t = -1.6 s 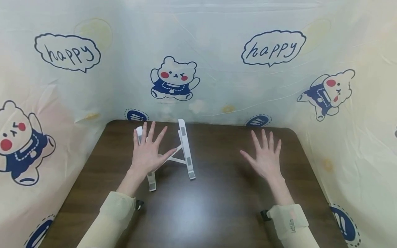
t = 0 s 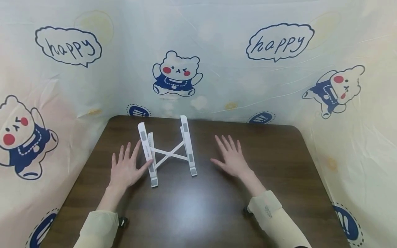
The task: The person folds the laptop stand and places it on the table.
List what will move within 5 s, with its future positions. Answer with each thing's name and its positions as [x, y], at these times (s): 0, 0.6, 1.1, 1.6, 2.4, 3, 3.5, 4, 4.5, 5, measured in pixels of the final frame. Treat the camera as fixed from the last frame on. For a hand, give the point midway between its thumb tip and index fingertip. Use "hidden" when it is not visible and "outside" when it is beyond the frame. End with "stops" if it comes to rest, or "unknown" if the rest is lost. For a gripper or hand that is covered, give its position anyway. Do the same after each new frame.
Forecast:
white folding laptop stand: [170, 154] [170, 154] [170, 154] [170, 153] [170, 152] [173, 151] [179, 150] [185, 150] [189, 149] [194, 149]
left hand: [139, 151] [140, 156] [141, 157] [141, 157] [143, 157] [145, 156] [153, 153] [159, 150] [163, 149] [168, 148]
right hand: [208, 148] [196, 150] [187, 149] [184, 146] [183, 149] [186, 147] [193, 147] [198, 147] [203, 148] [207, 148]

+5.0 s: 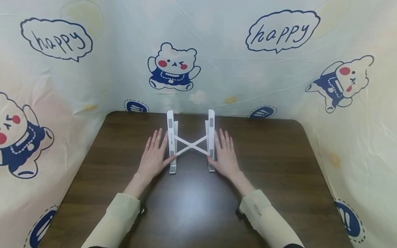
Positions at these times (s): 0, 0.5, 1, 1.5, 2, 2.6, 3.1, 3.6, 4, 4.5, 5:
white folding laptop stand: [192, 145] [195, 145] [196, 144] [198, 140] [199, 140] [199, 139] [200, 138] stops
left hand: [166, 145] [169, 144] [171, 143] [176, 143] [177, 143] [178, 143] [180, 142] [181, 141] stops

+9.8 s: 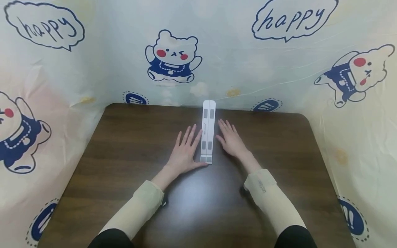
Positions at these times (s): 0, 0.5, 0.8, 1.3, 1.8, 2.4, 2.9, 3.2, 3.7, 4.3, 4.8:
right hand: [211, 127] [209, 109] [207, 107] [209, 107] [213, 108] [216, 110] [218, 112] stops

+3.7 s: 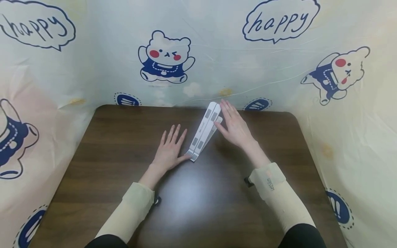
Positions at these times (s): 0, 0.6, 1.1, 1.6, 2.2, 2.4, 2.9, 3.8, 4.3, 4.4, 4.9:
left hand: [183, 143] [190, 149] [190, 149] [187, 149] [186, 147] [185, 147] [181, 142] [177, 140] [173, 137] [173, 137] [174, 140]
right hand: [212, 113] [211, 110] [214, 112] [216, 114] [217, 116] [218, 118] [219, 121] [219, 127] [221, 129] [223, 129] [228, 136]

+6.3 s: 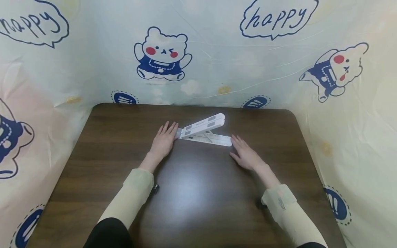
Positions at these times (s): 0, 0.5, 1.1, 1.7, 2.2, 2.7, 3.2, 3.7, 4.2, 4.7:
white folding laptop stand: [204, 131] [204, 131] [204, 132] [205, 134] [205, 136] [204, 138] stops
left hand: [171, 130] [180, 133] [186, 131] [194, 128] [195, 128] [195, 130] [207, 131] stops

